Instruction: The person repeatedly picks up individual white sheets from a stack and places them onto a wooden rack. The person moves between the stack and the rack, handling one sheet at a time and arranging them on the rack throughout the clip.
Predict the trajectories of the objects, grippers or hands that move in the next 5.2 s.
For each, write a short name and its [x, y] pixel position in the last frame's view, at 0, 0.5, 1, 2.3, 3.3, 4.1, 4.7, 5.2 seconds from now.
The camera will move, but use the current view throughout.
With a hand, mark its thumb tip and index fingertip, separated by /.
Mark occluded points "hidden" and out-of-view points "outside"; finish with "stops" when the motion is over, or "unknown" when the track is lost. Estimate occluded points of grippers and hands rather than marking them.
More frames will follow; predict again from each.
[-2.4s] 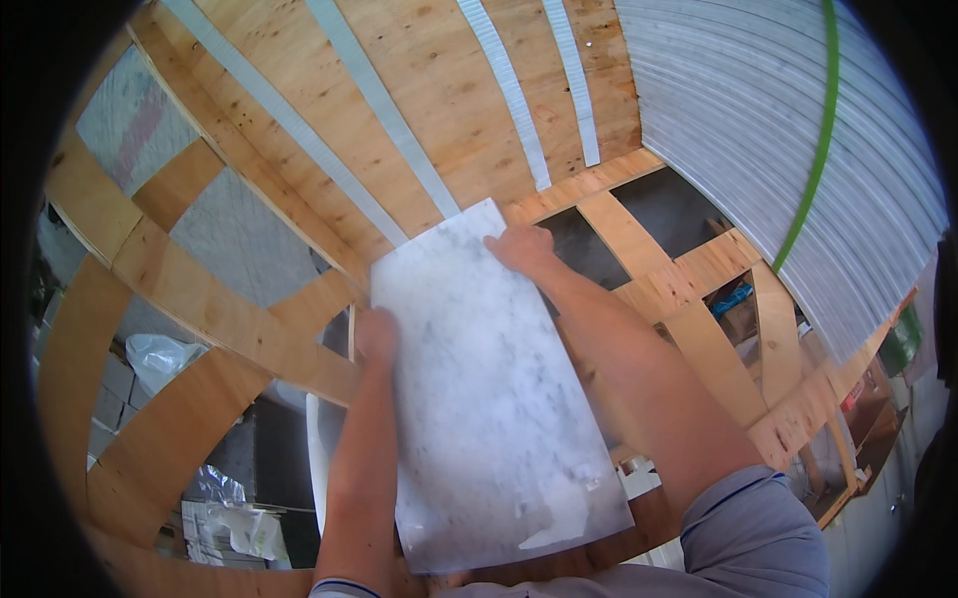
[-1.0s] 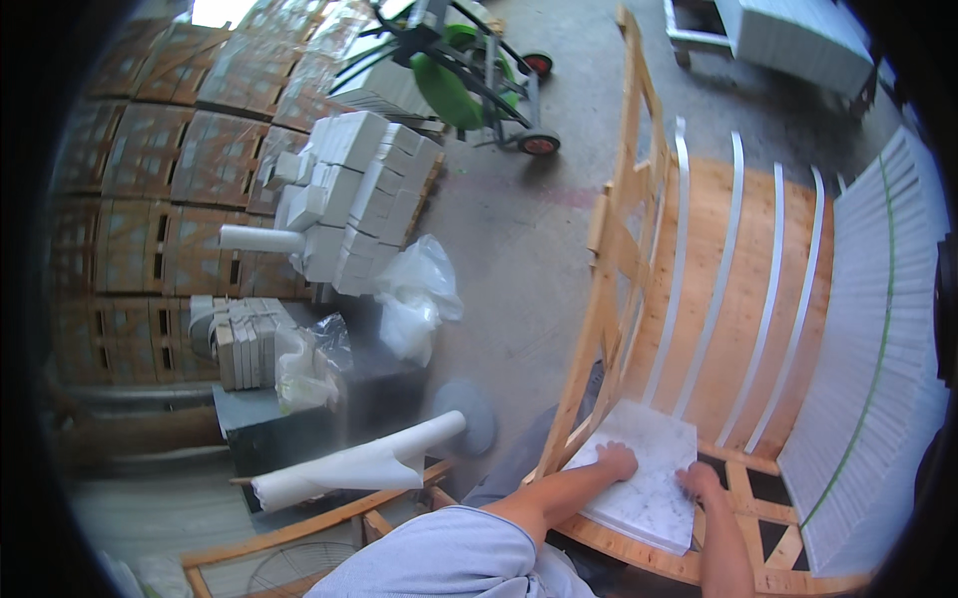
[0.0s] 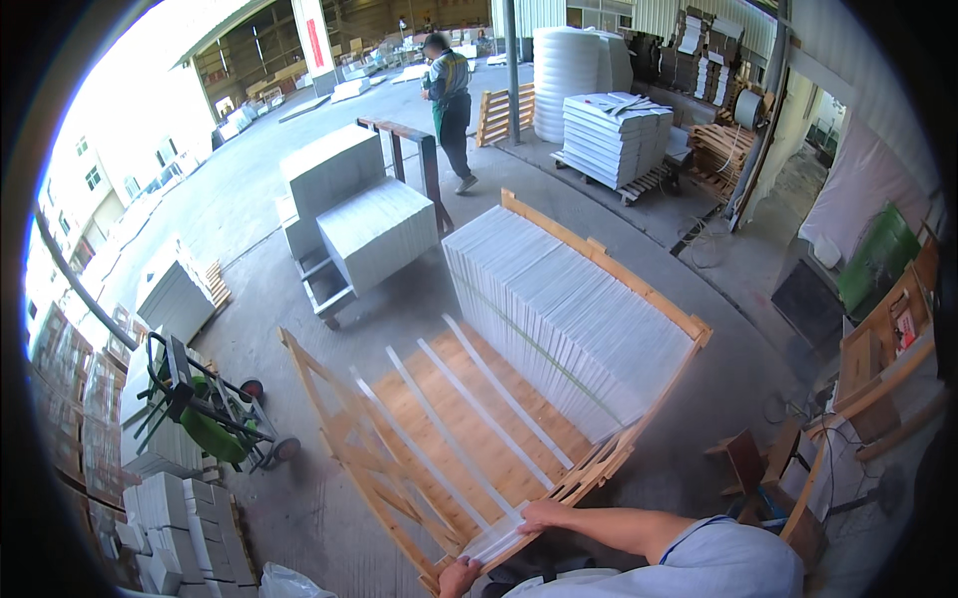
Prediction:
white marble tile bundle: [498, 541] [511, 532] [517, 528] [505, 529] [503, 531] stops
left hand: [478, 564]/[473, 565] [486, 562]/[475, 563] [478, 555]/[474, 559] [478, 548]/[472, 544] [482, 551]/[474, 545] [490, 541]/[488, 557] [487, 545]/[484, 553] [489, 569]/[489, 572]
right hand: [519, 532]/[533, 523] [540, 526]/[543, 516] [527, 524]/[534, 510] [515, 522]/[521, 509] [516, 523]/[521, 511] [529, 528]/[530, 514] [506, 537]/[512, 533] [516, 531]/[525, 529]

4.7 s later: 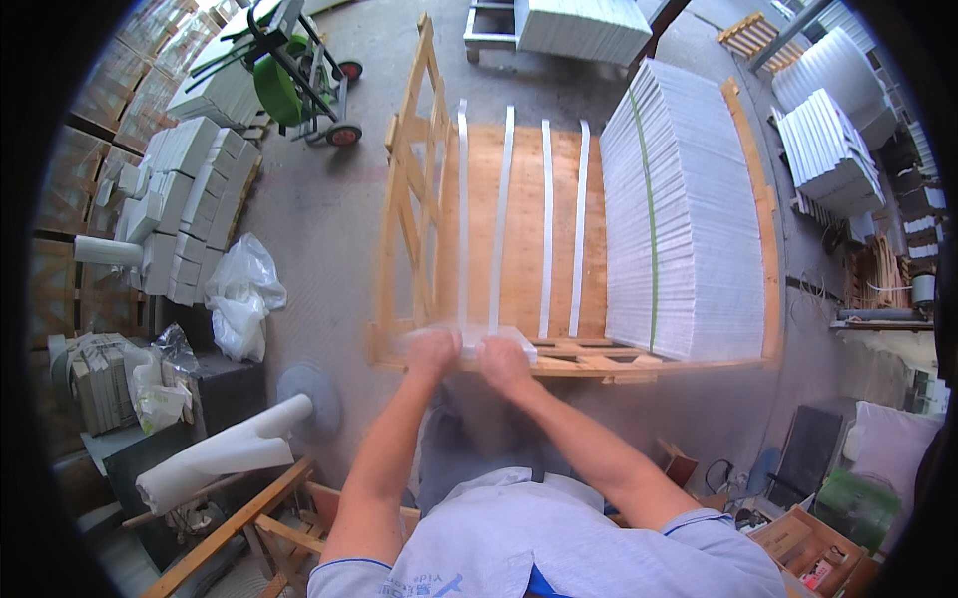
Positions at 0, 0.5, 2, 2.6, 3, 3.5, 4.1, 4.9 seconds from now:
white foam strip: [463, 217] [463, 217] [463, 217] [463, 217] [463, 217] [463, 217] [452, 199] [467, 184]
left hand: [457, 340]/[447, 345] [442, 367]/[438, 369] [260, 209]/[263, 218] [325, 91]/[322, 100] [380, 52]/[375, 61] [435, 62]/[435, 62] [457, 128]/[463, 131] [493, 129]/[502, 128]
right hand: [481, 348]/[489, 348] [495, 350]/[502, 355] [424, 180]/[427, 197] [423, 188]/[420, 198] [416, 175]/[418, 181] [434, 99]/[426, 105] [417, 93]/[414, 94] [414, 88]/[413, 88]

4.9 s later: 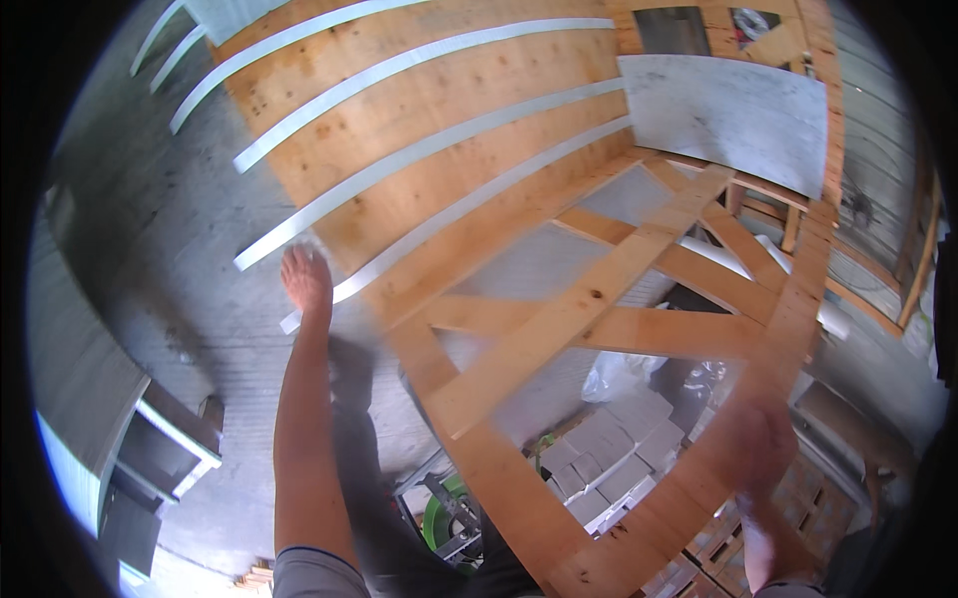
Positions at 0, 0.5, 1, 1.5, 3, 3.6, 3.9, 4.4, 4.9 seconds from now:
white foam strip: [457, 209] [457, 209] [457, 209] [462, 214] [366, 291] stops
white foam strip: [424, 148] [420, 158] [433, 153] [418, 170] stops
left hand: [317, 251]/[299, 241] [308, 243]/[284, 224] [317, 258]/[294, 241] [349, 303]/[334, 292] [113, 484]/[125, 464] [102, 479]/[117, 449] [101, 482]/[115, 452] stops
right hand: [753, 415]/[748, 418] [758, 415]/[750, 418] [755, 416]/[748, 417] [754, 415]/[749, 415] [160, 510]/[172, 489] [110, 453]/[125, 426] [112, 453]/[127, 429] [116, 458]/[137, 442] [115, 462]/[135, 448]

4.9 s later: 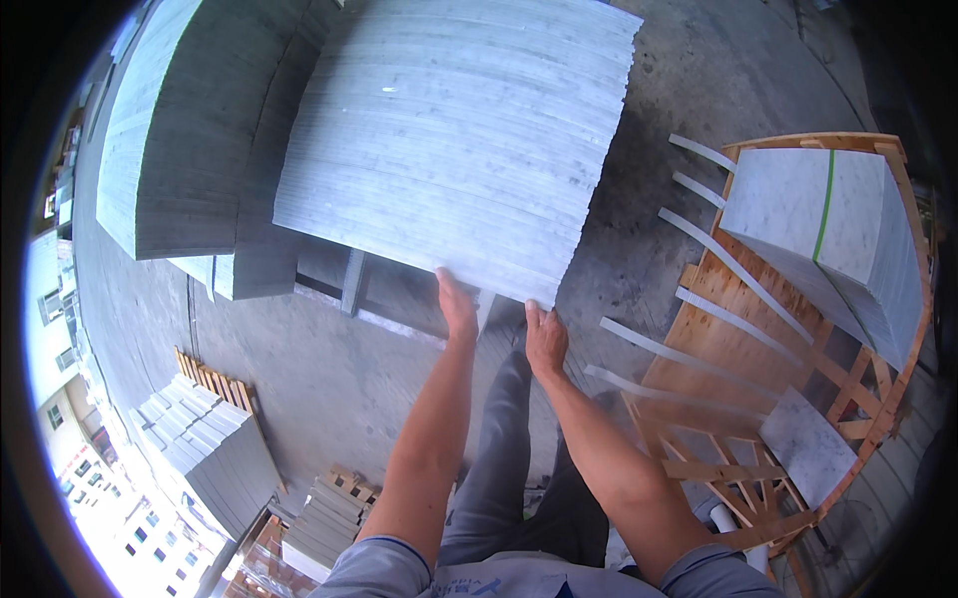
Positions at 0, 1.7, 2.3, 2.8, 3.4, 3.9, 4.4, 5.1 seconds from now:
left hand: [439, 269]/[455, 270] [451, 261]/[449, 265] [449, 267]/[455, 264] [441, 268]/[443, 266] [278, 212]/[278, 212] stops
right hand: [529, 305]/[538, 318] [526, 298]/[547, 309] [527, 303]/[547, 308] [530, 303]/[550, 313] [537, 302]/[557, 304] stops

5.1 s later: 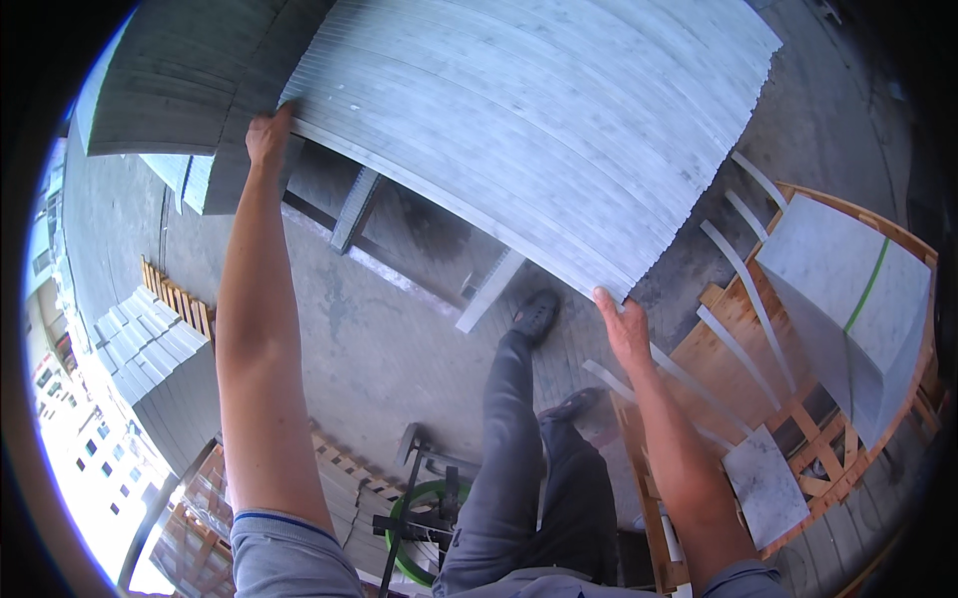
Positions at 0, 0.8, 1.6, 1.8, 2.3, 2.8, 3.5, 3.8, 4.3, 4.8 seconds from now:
white marble tile bundle: [445, 203] [452, 208] [455, 218] [474, 228] [519, 244] [546, 259] [548, 296] [567, 340] [608, 420] [651, 446]
left hand: [289, 107]/[279, 119] [282, 109]/[275, 115] [275, 111]/[260, 118] [280, 114]/[263, 120] [339, 140]/[317, 146] [421, 184]/[396, 175] [451, 305]/[449, 300] [506, 405]/[501, 401] [514, 407]/[493, 422] [614, 444]/[615, 424]
right hand: [598, 293]/[603, 292] [598, 292]/[600, 295] [616, 305]/[626, 293] [626, 314]/[602, 336] [539, 243]/[524, 245] [525, 238]/[512, 231] [538, 301]/[525, 293] [564, 367]/[549, 354] [612, 458]/[597, 447] [664, 484]/[656, 470]

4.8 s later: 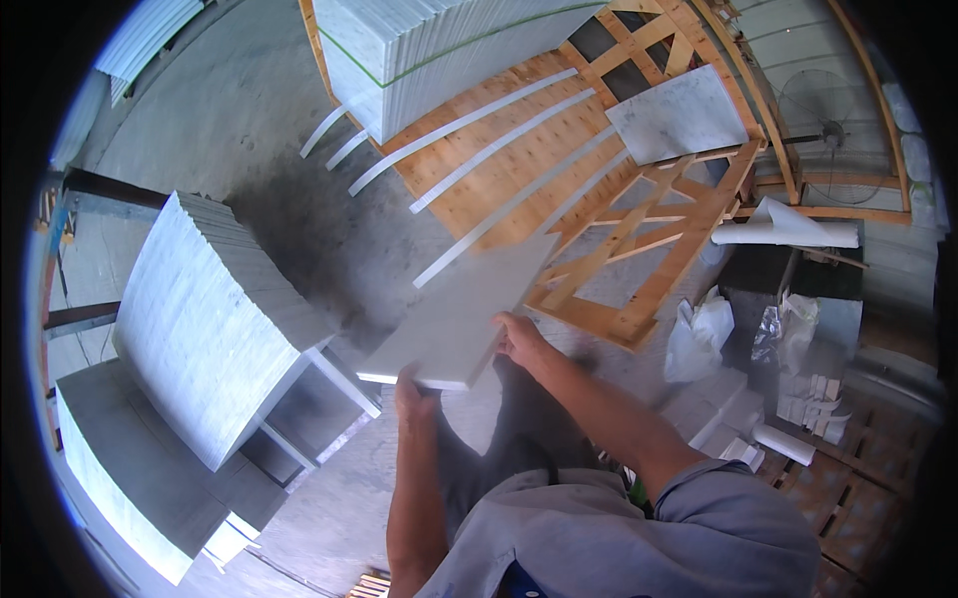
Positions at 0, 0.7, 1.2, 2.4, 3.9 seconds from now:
white marble tile bundle: [461, 317] [479, 287] [505, 242] [535, 244] [580, 221]
left hand: [415, 367]/[416, 354] [436, 308]/[431, 297] [462, 253]/[468, 242] [520, 230]/[508, 227] [585, 239]/[563, 245]
right hand: [492, 316]/[489, 315] [525, 327]/[516, 334] [650, 395]/[645, 391] [734, 279]/[724, 281] [760, 132]/[758, 130]

